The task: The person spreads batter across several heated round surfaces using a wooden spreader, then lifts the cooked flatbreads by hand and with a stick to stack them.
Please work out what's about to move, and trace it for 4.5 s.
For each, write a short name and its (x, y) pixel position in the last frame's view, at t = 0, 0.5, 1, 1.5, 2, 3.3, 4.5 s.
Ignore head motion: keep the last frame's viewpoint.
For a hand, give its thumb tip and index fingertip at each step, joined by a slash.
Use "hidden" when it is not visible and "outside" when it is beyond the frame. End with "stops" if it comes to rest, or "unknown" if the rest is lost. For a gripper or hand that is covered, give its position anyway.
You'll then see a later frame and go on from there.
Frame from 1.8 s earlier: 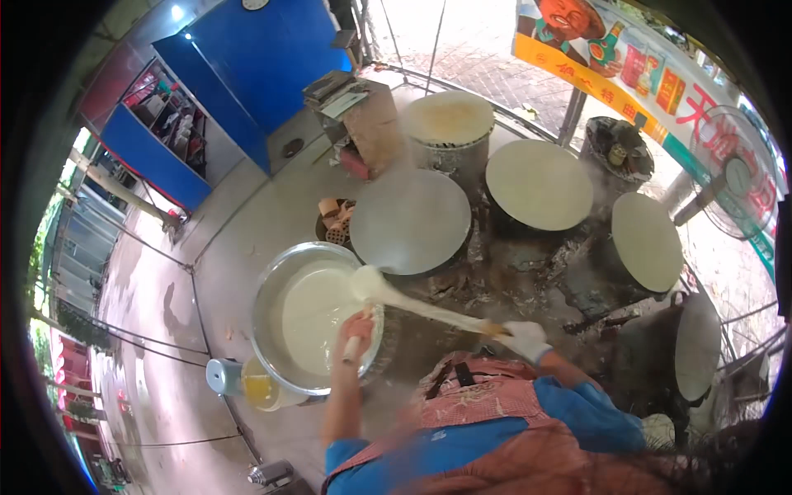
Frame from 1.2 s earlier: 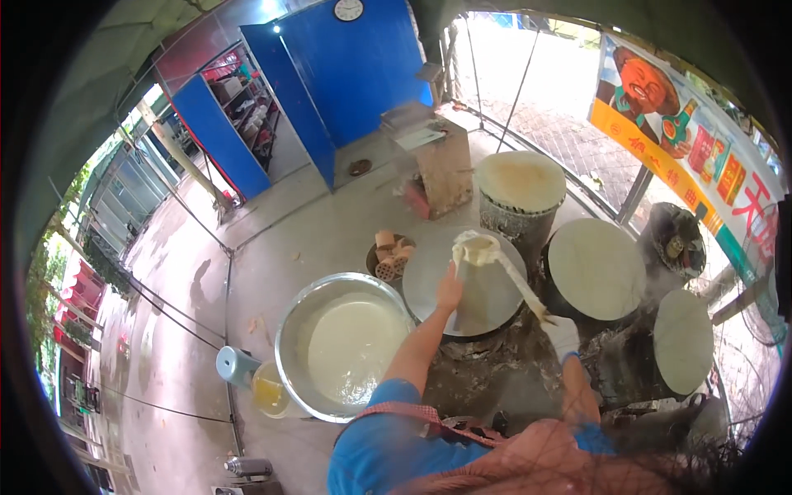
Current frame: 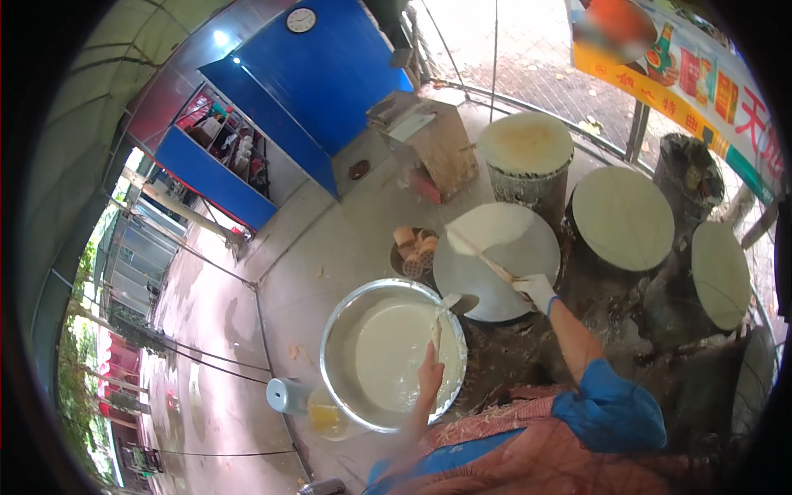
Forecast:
metal ladle with wooden handle: (437, 330) (438, 341) (423, 382) (427, 406) (437, 425) (426, 439) (459, 429)
long wooden batter spreader: (489, 262) (531, 222) (500, 252) (505, 280) (513, 288) (504, 322) (530, 297)
left hand: (441, 361)/(430, 338) (448, 377)/(432, 356) (445, 410)/(440, 407) (444, 429)/(453, 436) (453, 443)/(463, 453) (431, 463)/(433, 475) (462, 451)/(462, 462)
right hand: (525, 284)/(524, 280) (555, 255)/(557, 260) (544, 261)/(545, 265) (548, 269)/(544, 269) (560, 262)/(560, 263) (545, 354)/(546, 346) (566, 323)/(569, 321)

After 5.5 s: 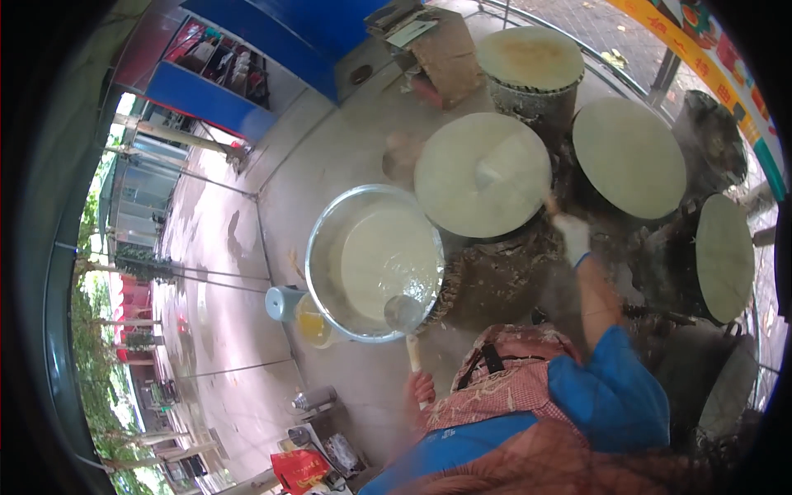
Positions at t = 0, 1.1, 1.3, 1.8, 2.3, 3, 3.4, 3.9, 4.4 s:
metal ladle with wooden handle: (412, 346) (450, 222) (443, 246) (386, 309) (381, 315) (309, 295) (523, 251) (731, 383) (740, 382)
long wooden batter spreader: (540, 188) (535, 208) (495, 225) (442, 248) (429, 306) (390, 283) (579, 296) (686, 455) (709, 452)
left hand: (418, 371)/(415, 383) (462, 229)/(455, 234) (449, 259)/(452, 275) (388, 316)/(390, 325) (377, 307)/(378, 314) (302, 303)/(307, 307) (501, 260)/(493, 289) (724, 387)/(723, 387) (731, 379)/(743, 383)
right hand: (548, 220)/(545, 218) (559, 246)/(562, 243) (535, 260)/(540, 255) (468, 258)/(477, 246) (457, 316)/(471, 308) (440, 312)/(451, 307) (584, 362)/(584, 360) (638, 484)/(633, 485) (685, 453)/(684, 454)

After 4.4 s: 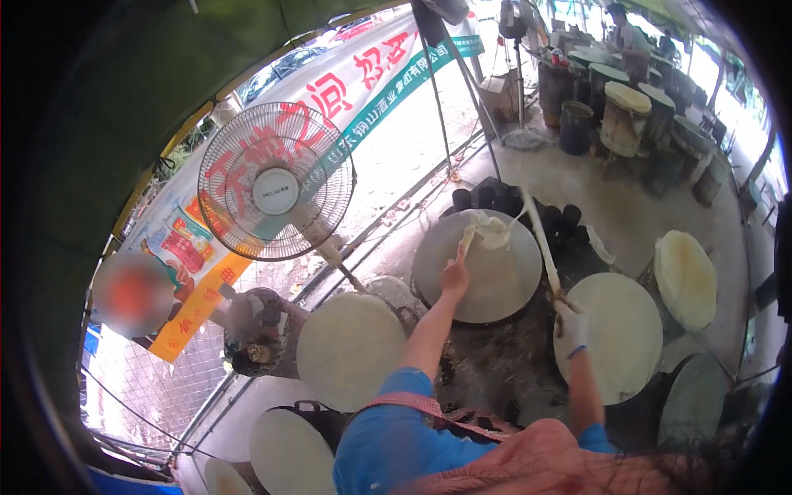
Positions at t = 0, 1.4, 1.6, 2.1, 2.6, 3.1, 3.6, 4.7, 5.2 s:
metal ladle with wooden handle: (464, 244) (404, 323) (412, 321) (400, 354) (404, 376) (401, 395) (390, 407) (359, 414) (382, 400)
long wooden batter spreader: (544, 251) (477, 257) (516, 243) (477, 245) (466, 270) (473, 285) (489, 297) (517, 311) (490, 324)
left hand: (466, 263)/(463, 238) (404, 353)/(396, 329) (408, 354)/(401, 328) (412, 391)/(395, 370) (416, 409)/(402, 386) (415, 427)/(399, 405) (405, 441)/(389, 422) (358, 449)/(364, 457) (373, 439)/(384, 426)
right hand: (554, 301)/(556, 295) (509, 286)/(507, 286) (527, 272)/(524, 273) (517, 265)/(516, 267) (516, 277)/(514, 277) (518, 277)/(515, 278) (542, 289)/(538, 287) (517, 338)/(518, 335) (504, 347)/(508, 346)

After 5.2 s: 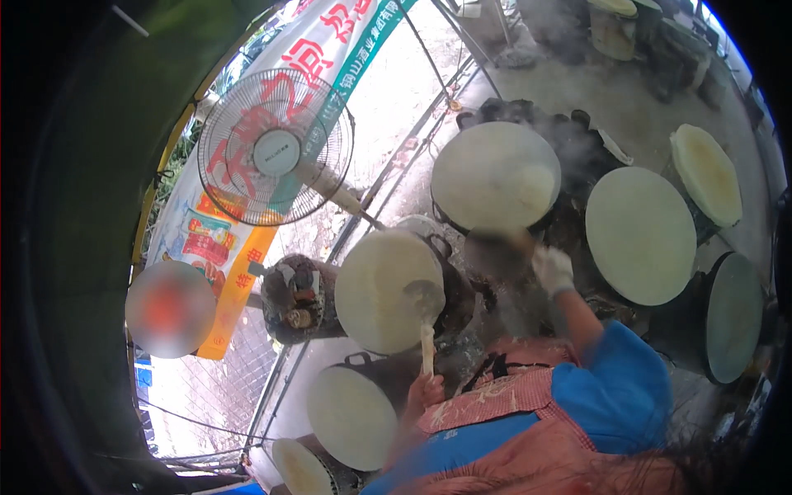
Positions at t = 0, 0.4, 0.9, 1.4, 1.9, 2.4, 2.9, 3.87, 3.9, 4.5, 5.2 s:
metal ladle with wooden handle: (427, 334) (427, 325) (428, 332) (417, 329) (433, 257) (469, 229) (463, 311) (503, 449) (502, 449) (509, 474) outside
long wooden batter spreader: (520, 235) (519, 229) (497, 189) (538, 189) (541, 201) (519, 227) (500, 234) (521, 295) (521, 295) (514, 401) outside
left hand: (425, 378)/(435, 362) (427, 360)/(432, 362) (423, 355)/(424, 367) (419, 359)/(418, 373) (436, 276)/(432, 290) (474, 239)/(476, 246) (464, 332)/(472, 318) (516, 473)/(529, 481) (515, 473)/(529, 481) (522, 484)/(534, 492) outside
right hand: (539, 257)/(542, 256) (553, 262)/(557, 260) (532, 213)/(531, 208) (561, 213)/(561, 212) (566, 215)/(569, 215) (549, 261)/(552, 256) (546, 277)/(548, 257) (535, 263)/(538, 258) (535, 263)/(537, 257) (530, 317)/(517, 313) outside

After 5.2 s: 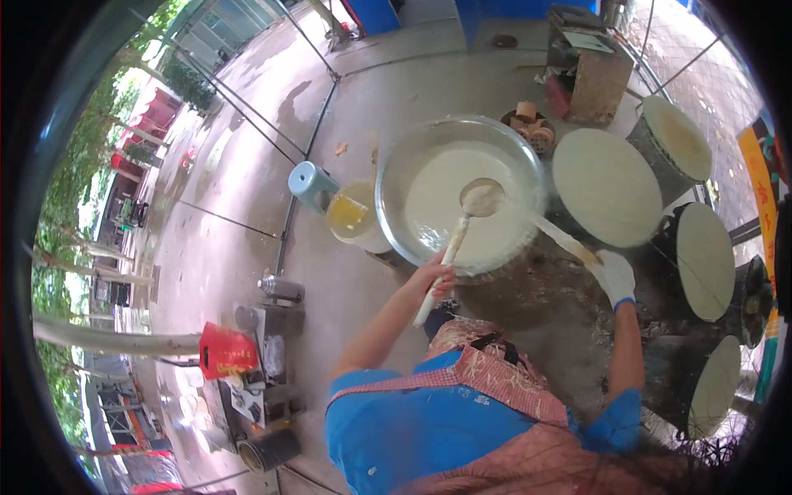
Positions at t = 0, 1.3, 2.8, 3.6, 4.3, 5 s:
metal ladle with wooden handle: (457, 238) (448, 155) outside outside (485, 490) (514, 436)
long wooden batter spreader: (559, 236) (496, 249) outside outside outside outside
left hand: (453, 267)/(456, 248) (435, 157)/(447, 155) outside (482, 479)/outside (479, 464)/(493, 479) (490, 414)/(514, 424)
right hand: (587, 268)/(596, 264) (485, 306)/(489, 313) (361, 489)/(360, 488) outside outside outside

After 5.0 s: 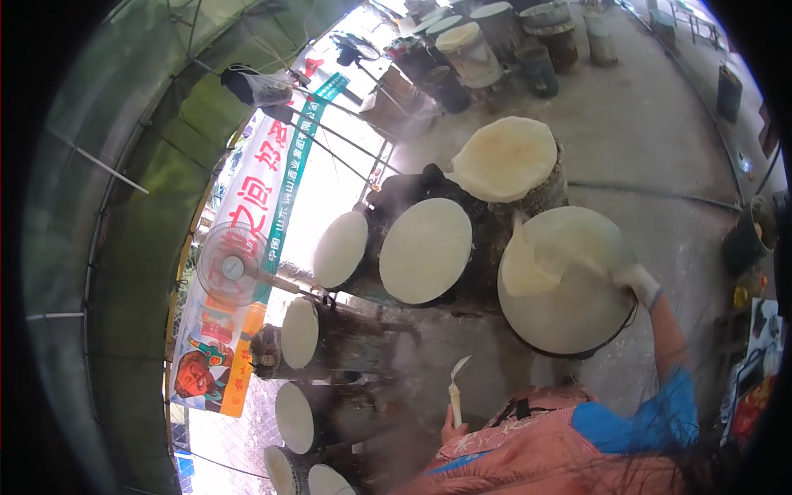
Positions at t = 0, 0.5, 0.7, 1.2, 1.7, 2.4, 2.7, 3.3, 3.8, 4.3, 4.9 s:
metal ladle with wooden handle: (454, 394) (453, 403) (450, 407) (449, 427) (443, 422) (418, 432) (417, 430) (452, 418) (472, 408) (440, 414) (447, 392)
long wooden batter spreader: (574, 251) (556, 262) (574, 313) (590, 313) (632, 338) (572, 343) (599, 339) (576, 354) (629, 278) (623, 303) (591, 313)
left hand: (468, 424)/(452, 405) (465, 435)/(451, 415) (464, 438)/(448, 419) (464, 456)/(447, 443) (450, 453)/(437, 434) (414, 451)/(418, 455) (418, 456)/(419, 463) (442, 446)/(449, 441) (465, 436)/(455, 445) (438, 433)/(432, 443) (441, 409)/(434, 419)
right hand: (613, 288)/(612, 290) (615, 278)/(616, 281) (628, 307)/(625, 307) (641, 295)/(640, 295) (658, 340)/(660, 341) (572, 395)/(578, 387) (592, 381)/(598, 375) (590, 382)/(596, 378) (635, 321)/(637, 317) (613, 350)/(610, 350) (613, 340)/(616, 340)

